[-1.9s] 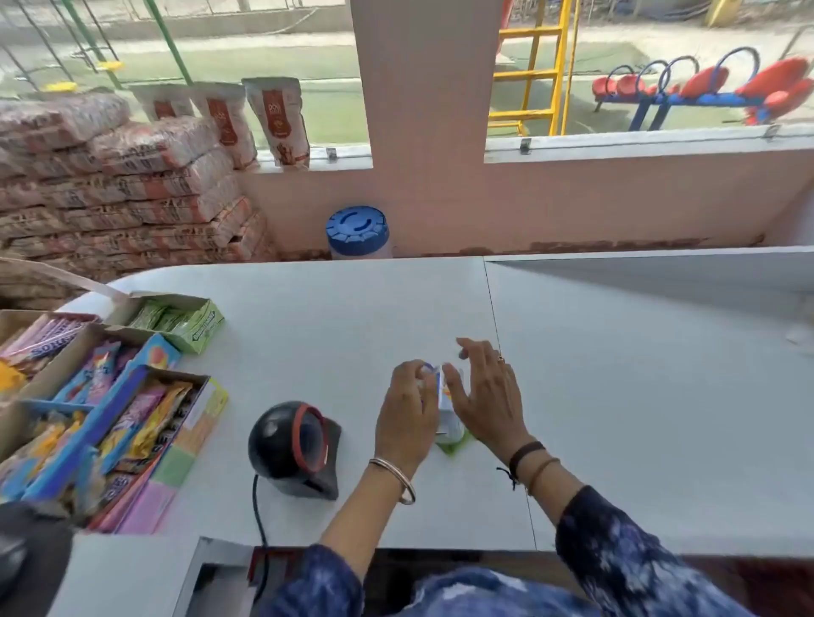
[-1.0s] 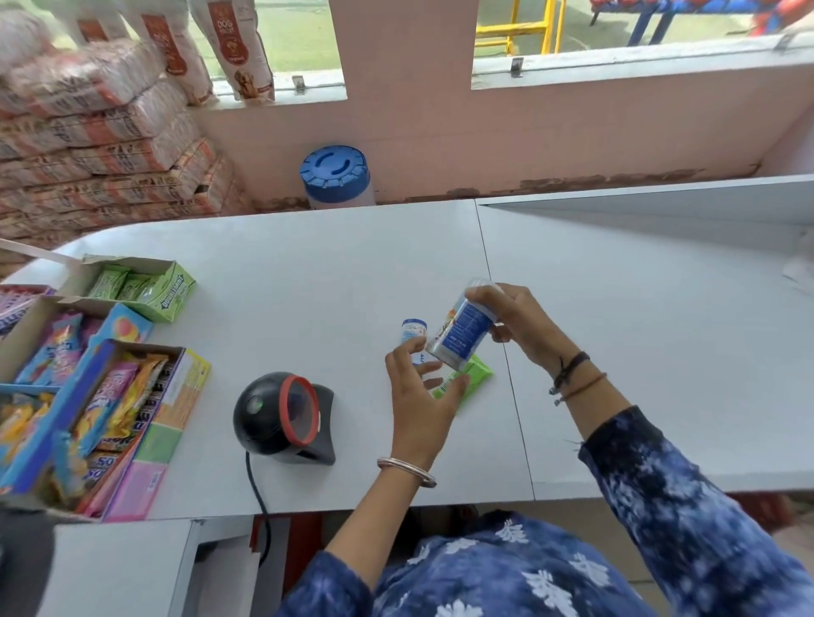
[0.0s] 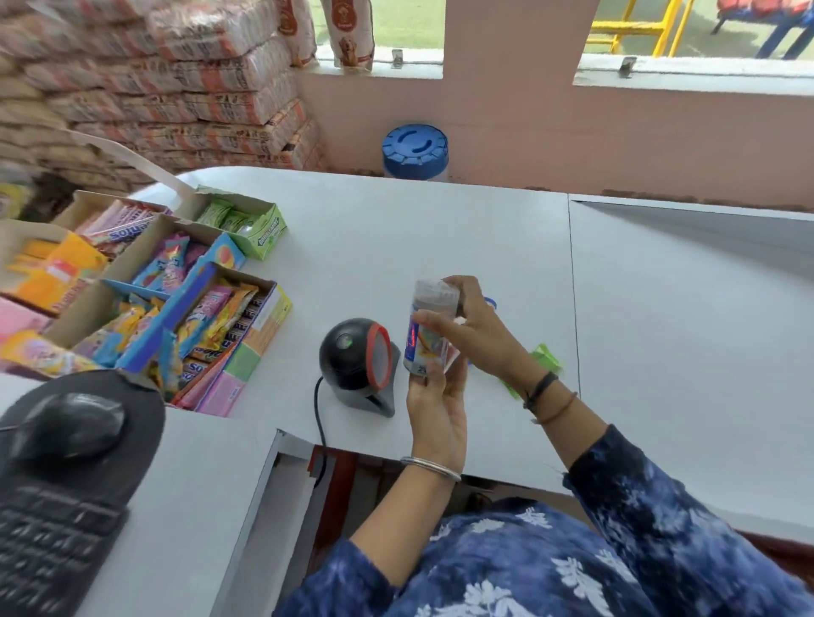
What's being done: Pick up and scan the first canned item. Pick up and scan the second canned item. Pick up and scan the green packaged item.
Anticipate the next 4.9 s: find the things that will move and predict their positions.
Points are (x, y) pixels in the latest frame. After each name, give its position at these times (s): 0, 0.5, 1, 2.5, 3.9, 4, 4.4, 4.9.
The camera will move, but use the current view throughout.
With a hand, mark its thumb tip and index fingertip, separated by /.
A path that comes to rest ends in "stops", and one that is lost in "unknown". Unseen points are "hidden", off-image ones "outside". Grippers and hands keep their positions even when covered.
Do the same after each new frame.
white can with blue label: (431, 328) (416, 324) (466, 287) (540, 258) stops
small blue-capped can: (491, 320) (491, 320) (491, 320) (453, 314) (547, 305) stops
small green packet: (535, 368) (535, 368) (535, 368) (535, 368) (527, 347) (534, 333) (493, 341) (443, 361)
left hand: (432, 348)/(430, 334) (406, 353)/(419, 330) (444, 335)/(450, 334) (455, 343)/(449, 329) (518, 348)/(515, 342) (519, 335)/(517, 328) (477, 345)/(483, 339) (433, 363)/(441, 347)
right hand: (417, 314)/(438, 288) (393, 329)/(427, 289) (446, 287)/(486, 256) (458, 311)/(459, 283) (540, 334)/(540, 341) (546, 320)/(547, 324) (499, 340)/(499, 332) (450, 378)/(448, 360)

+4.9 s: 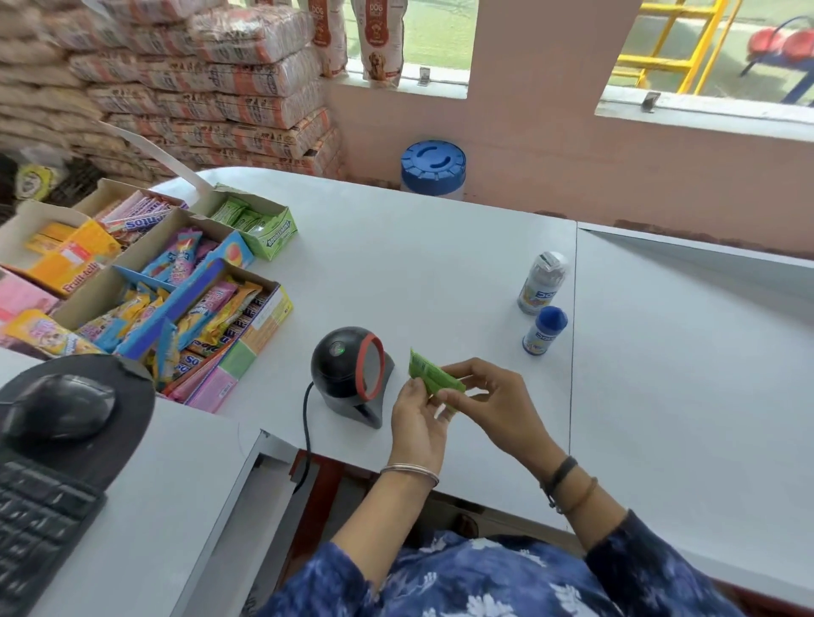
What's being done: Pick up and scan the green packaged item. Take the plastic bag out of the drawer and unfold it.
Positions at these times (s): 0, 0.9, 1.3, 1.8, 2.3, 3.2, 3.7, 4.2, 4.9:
small green packet: (435, 377) (538, 382) stops
white plastic bag: hidden hidden hidden outside outside (487, 319) (513, 181) (505, 198) (530, 159)
left hand: (425, 378)/(435, 362) (455, 439)/(466, 422) outside unknown
right hand: (440, 394)/(440, 376) (505, 438)/(491, 415) outside/(262, 598) outside outside (573, 245)/(584, 262) (545, 132)/(563, 143) (520, 162)/(529, 170) (595, 92)/(585, 93)

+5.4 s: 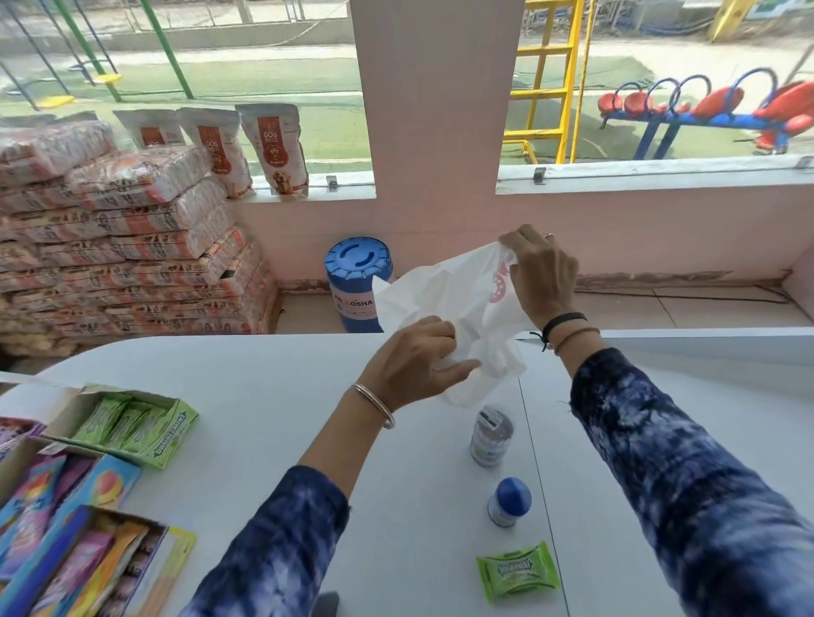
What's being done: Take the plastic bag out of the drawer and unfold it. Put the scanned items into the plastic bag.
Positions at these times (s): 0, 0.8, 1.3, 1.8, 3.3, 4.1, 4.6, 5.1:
white can with blue label: (491, 436) (491, 436) (506, 416) (467, 359) (458, 373) (458, 373) (458, 373) hidden
small green packet: (516, 571) (516, 571) (516, 571) (516, 571) (516, 571) (449, 415) (440, 427) hidden
white plastic bag: (455, 321) (476, 314) (458, 348) (438, 360) (429, 379) (429, 382) (428, 386) (416, 345)
left hand: (469, 353)/(439, 360) (453, 348)/(460, 345) (428, 359)/(437, 351) (403, 369)/(414, 372) (390, 383)/(398, 393) (398, 390)/(407, 398) (403, 391)/(413, 402) (386, 197)/(395, 215)
right hand: (530, 262)/(510, 251) (486, 367)/(496, 344) (502, 430)/(508, 377) (463, 364)/(475, 337) (449, 504)/(460, 474) (445, 417)/(451, 411) (472, 384)/(498, 378) (491, 187)/(497, 193)

